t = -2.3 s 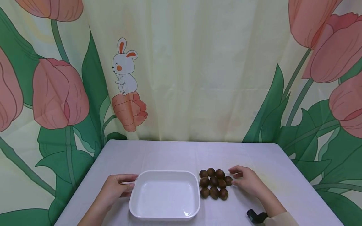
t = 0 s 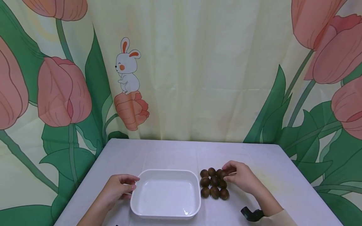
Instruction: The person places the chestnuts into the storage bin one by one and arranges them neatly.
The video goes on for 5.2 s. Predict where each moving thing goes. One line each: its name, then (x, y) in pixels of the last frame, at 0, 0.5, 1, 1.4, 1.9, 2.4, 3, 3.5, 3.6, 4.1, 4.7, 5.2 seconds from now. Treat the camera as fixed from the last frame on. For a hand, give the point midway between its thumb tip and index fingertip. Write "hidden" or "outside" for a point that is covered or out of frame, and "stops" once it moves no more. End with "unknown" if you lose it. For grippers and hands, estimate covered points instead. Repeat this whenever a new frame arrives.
brown chestnut: (224, 175) (215, 173) (202, 171) (191, 171) (179, 172) (168, 175) (159, 180) (155, 188) (154, 189) (151, 193) (151, 195) (148, 199)
right hand: (225, 176) (216, 174) (204, 172) (193, 173) (180, 174) (169, 177) (160, 183) (157, 189) (156, 190) (153, 195) (152, 197) (150, 199)

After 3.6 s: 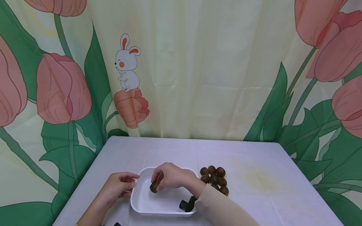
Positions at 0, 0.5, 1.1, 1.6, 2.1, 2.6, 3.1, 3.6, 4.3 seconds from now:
brown chestnut: (154, 187) (151, 191) (151, 193) (148, 197) (144, 202) stops
right hand: (157, 188) (153, 193) (153, 194) (150, 196) (146, 198) (146, 194) (152, 190) (164, 184) (184, 177)

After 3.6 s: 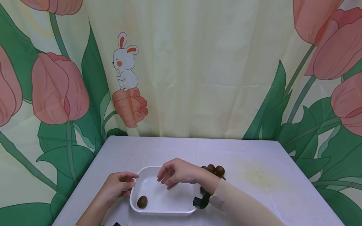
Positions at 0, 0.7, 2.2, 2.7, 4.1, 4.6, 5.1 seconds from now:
brown chestnut: (220, 171) (220, 171) (220, 171) (220, 171) (221, 170) (217, 168) (210, 165)
right hand: (163, 183) (184, 176) (222, 165) (224, 168) (222, 171) (219, 168) (211, 166)

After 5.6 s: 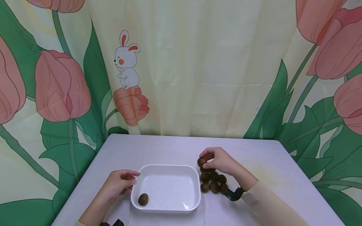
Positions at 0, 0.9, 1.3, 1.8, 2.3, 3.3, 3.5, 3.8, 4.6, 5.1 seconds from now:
brown chestnut: (202, 163) (181, 166) (173, 168) (164, 171) (157, 178) (154, 186) (154, 187) (153, 187) (147, 187) (147, 187)
right hand: (203, 163) (181, 168) (173, 169) (165, 172) (158, 180) (155, 188) (155, 188) (154, 188) (149, 188) (152, 186)

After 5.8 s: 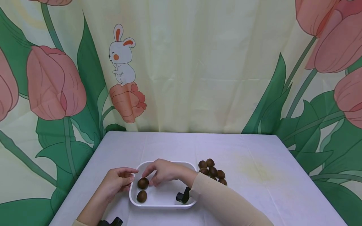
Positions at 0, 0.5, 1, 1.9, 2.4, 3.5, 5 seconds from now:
right hand: (148, 184) (151, 181) (162, 178) (188, 170) (202, 168) (221, 168) (224, 173)

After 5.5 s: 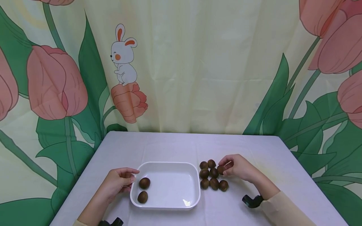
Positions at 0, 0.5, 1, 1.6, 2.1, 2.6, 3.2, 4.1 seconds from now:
brown chestnut: (221, 169) (214, 169) (200, 169) (184, 173) (172, 181) (164, 188) (158, 195) (154, 198)
right hand: (224, 171) (217, 171) (202, 171) (186, 174) (174, 183) (167, 189) (161, 196) (158, 198)

